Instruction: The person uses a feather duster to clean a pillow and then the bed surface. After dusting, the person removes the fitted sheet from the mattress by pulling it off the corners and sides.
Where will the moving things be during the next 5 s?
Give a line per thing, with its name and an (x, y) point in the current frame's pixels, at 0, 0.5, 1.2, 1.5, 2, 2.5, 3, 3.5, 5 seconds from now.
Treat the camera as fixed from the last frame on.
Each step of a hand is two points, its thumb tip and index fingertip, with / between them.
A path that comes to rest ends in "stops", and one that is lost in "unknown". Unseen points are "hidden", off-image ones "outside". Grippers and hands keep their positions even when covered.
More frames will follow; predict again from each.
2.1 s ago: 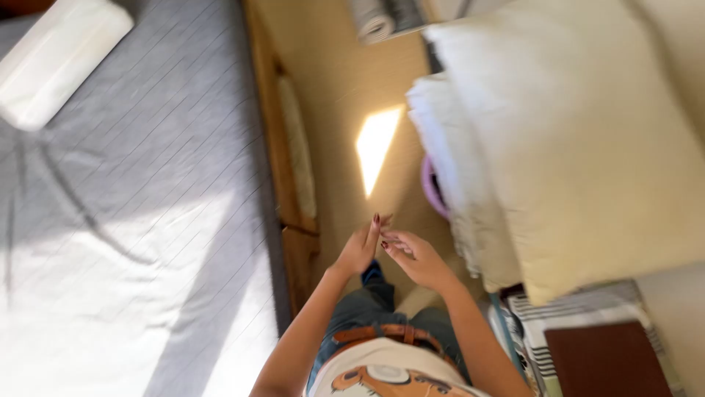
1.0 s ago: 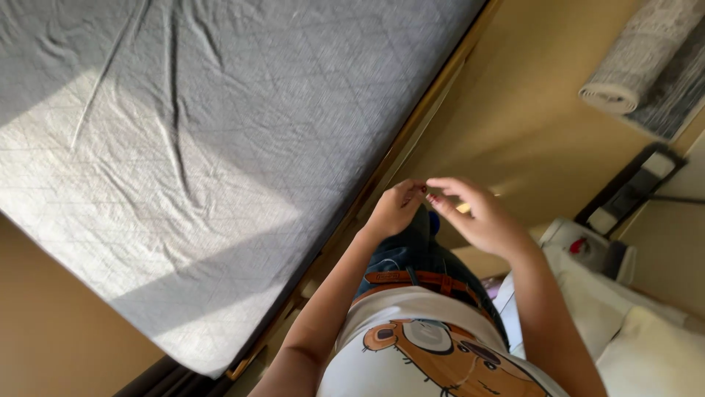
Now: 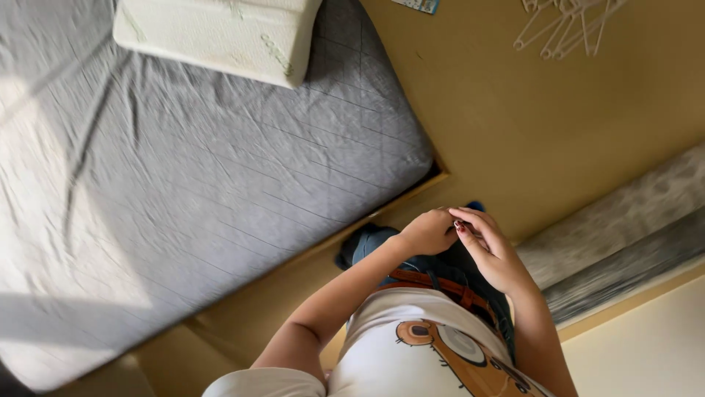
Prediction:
white bamboo memory foam pillow: (215, 28) (215, 28) (215, 28) (243, 28) (265, 55) (269, 60) (254, 21) (256, 29) (256, 29)
white feather duster: hidden hidden outside outside outside outside (184, 3) (261, 12) outside
left hand: (459, 233)/(458, 227) (493, 147)/(487, 134) (350, 33)/(341, 59) outside/(336, 41) (300, 19)/(352, 61) (299, 19)/(353, 58) outside outside (364, 5)/(328, 29)
right hand: (462, 233)/(453, 215) (502, 147)/(484, 128) outside outside outside outside outside outside outside

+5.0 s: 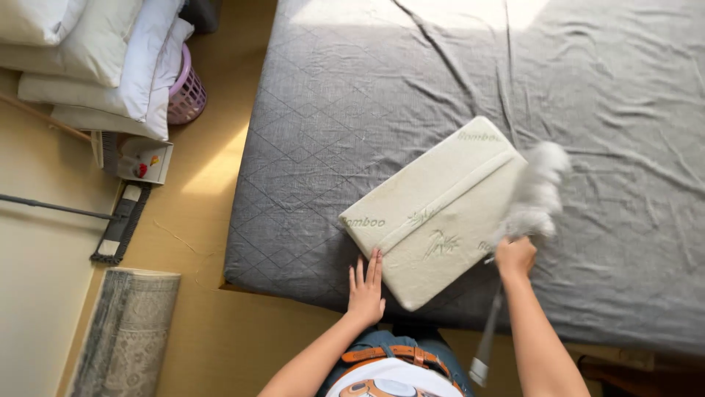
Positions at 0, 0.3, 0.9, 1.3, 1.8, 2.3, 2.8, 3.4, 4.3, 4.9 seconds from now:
white bamboo memory foam pillow: (435, 212) (450, 202) (452, 200) (443, 208) (446, 206) (441, 205) (433, 214) (438, 214) (428, 219) (436, 224)
white feather duster: (531, 210) (417, 260) (435, 275) (526, 203) (589, 251) (544, 248) (478, 254) (420, 273) (534, 247) (497, 209)
left hand: (387, 298)/(380, 254) (414, 282)/(390, 254) (416, 275)/(365, 266) (399, 262)/(394, 267) (388, 250)/(391, 259) (366, 244)/(378, 253) (362, 258)/(371, 267) (341, 290)/(371, 288) (365, 288)/(379, 292) (367, 298)/(376, 293)
right hand: (511, 233)/(516, 239) (473, 268)/(463, 249) (494, 276)/(484, 259) (535, 254)/(541, 256) (565, 277)/(569, 282) (549, 292)/(558, 295) (519, 293)/(523, 288) (474, 308)/(473, 300) (518, 298)/(523, 313) (497, 260)/(506, 265)

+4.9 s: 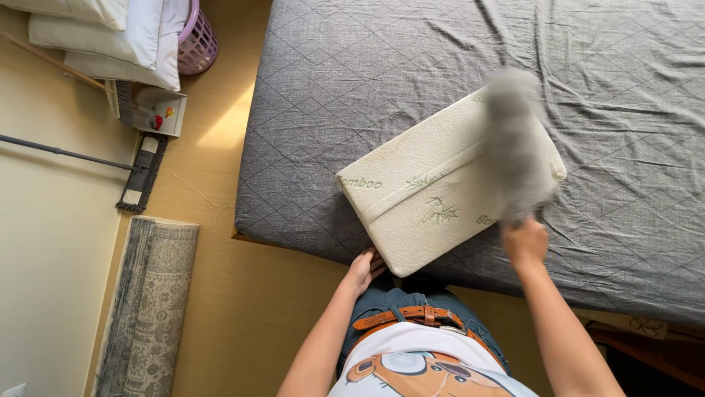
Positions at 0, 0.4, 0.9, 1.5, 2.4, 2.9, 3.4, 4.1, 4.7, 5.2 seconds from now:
white bamboo memory foam pillow: (449, 179) (447, 178) (450, 161) (502, 148) (479, 158) (474, 166) (460, 165) (460, 163) (460, 168) (458, 172)
white feather duster: (518, 165) (509, 156) (575, 218) (674, 218) (408, 227) (588, 215) (582, 199) (591, 204) (585, 176) (577, 160)
left hand: (372, 249)/(381, 246) (363, 232)/(380, 239) (380, 168)/(372, 169) (412, 171)/(438, 148) (394, 217)/(380, 220) (389, 200)/(385, 219) (385, 215)/(383, 229) (388, 216)/(386, 225) (390, 221)/(389, 227) (391, 226)/(393, 231)
right hand: (511, 218)/(520, 223) (515, 197)/(522, 204) (559, 247)/(556, 258) (628, 255)/(620, 258) (451, 271)/(447, 254) (558, 238)/(554, 240) (575, 246)/(577, 255) (572, 235)/(571, 252) (557, 208)/(556, 227) (559, 195)/(565, 209)

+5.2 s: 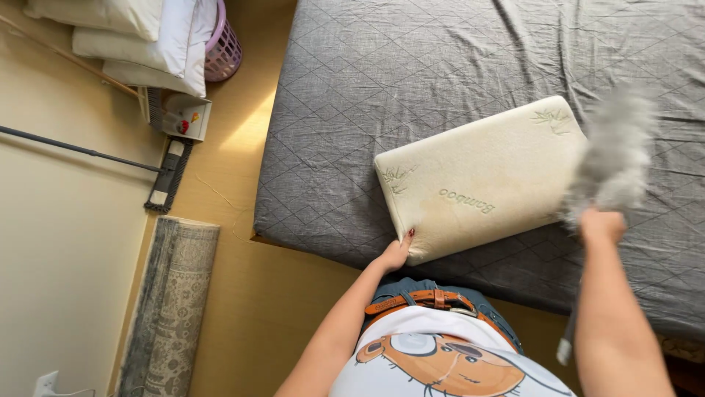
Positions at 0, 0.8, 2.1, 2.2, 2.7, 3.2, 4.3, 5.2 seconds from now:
white bamboo memory foam pillow: (483, 179) (490, 178) (498, 157) (498, 154) (476, 183) (477, 188) (475, 193) (527, 198)
white feather duster: (611, 168) (639, 224) (550, 203) (443, 229) (653, 263) (505, 263) (660, 289) (560, 206)
left hand: (411, 232)/(413, 237) (408, 229)/(401, 247) (370, 170)/(379, 181) (371, 176)/(379, 183) (382, 216)/(381, 236) (393, 200)/(405, 208) (403, 219)/(387, 212) (416, 211)/(409, 175)
right hand: (591, 204)/(597, 219) (602, 255)/(582, 268) (537, 263)/(545, 251) (503, 269)/(502, 265) (612, 296)/(601, 311) (539, 307)/(542, 303) (629, 310)/(628, 321) (584, 268)/(588, 281)

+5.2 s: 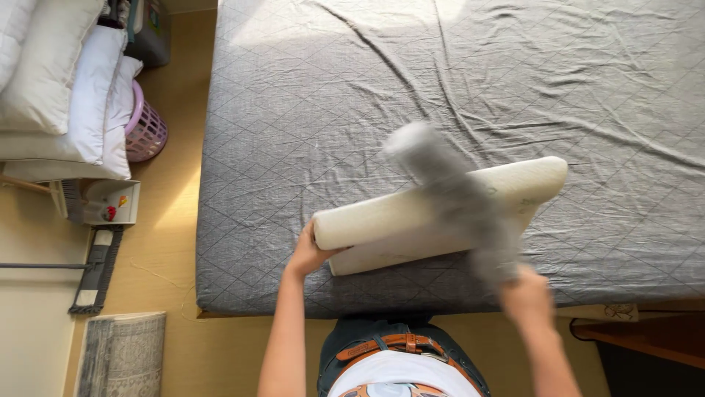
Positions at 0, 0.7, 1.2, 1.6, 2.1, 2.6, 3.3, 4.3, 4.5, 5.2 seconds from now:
white bamboo memory foam pillow: (438, 215) (439, 223) (451, 257) (448, 252) (402, 202) (398, 207) (397, 212) (400, 209) (401, 210) (397, 203)
white feather duster: (468, 215) (491, 217) (622, 240) (612, 221) (380, 259) (539, 231) (474, 191) (394, 219) (527, 184) (545, 217)
left hand: (350, 248)/(337, 216) (349, 251)/(336, 221) (324, 247)/(341, 244) (342, 257)/(348, 249) (344, 253)/(344, 259) (346, 260)/(352, 280) (336, 268)/(342, 291) (338, 269)/(342, 282) (340, 269)/(345, 286) (327, 253)/(342, 265)
right hand: (500, 264)/(508, 274) (501, 271)/(505, 277) (603, 274)/(584, 284) (565, 247)/(568, 256) (430, 301)/(427, 291) (519, 278)/(521, 281) (463, 226)/(472, 237) (436, 239)/(430, 231) (505, 213)/(510, 222) (521, 251)/(521, 254)

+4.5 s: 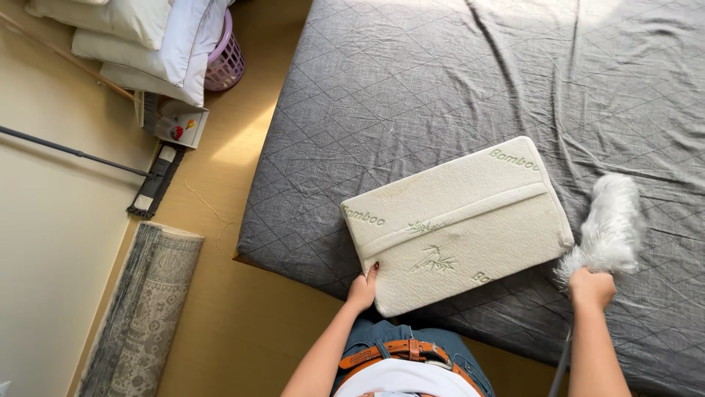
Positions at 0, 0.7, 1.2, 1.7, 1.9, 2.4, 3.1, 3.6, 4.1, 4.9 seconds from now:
white bamboo memory foam pillow: (457, 225) (457, 218) (460, 212) (451, 231) (460, 235) (402, 268) (216, 232) (75, 186) (61, 108) outside
white feather duster: (606, 237) (614, 279) (578, 249) (572, 239) (578, 241) (578, 241) hidden hidden hidden hidden
left hand: (376, 265)/(375, 281) (370, 247)/(379, 261) (364, 234)/(379, 246) (392, 278)/(390, 278) (405, 286)/(400, 279) (319, 323)/(339, 313) (126, 352)/(152, 355) (18, 238)/outside (8, 123)/outside outside
right hand: (576, 267)/(577, 277) (579, 313)/(577, 315) (552, 305)/(547, 310) (530, 283)/(579, 279) (508, 276)/(552, 260) (497, 267)/(485, 259) (253, 236)/(258, 220) (139, 163)/(166, 167) (113, 109)/(123, 123) outside

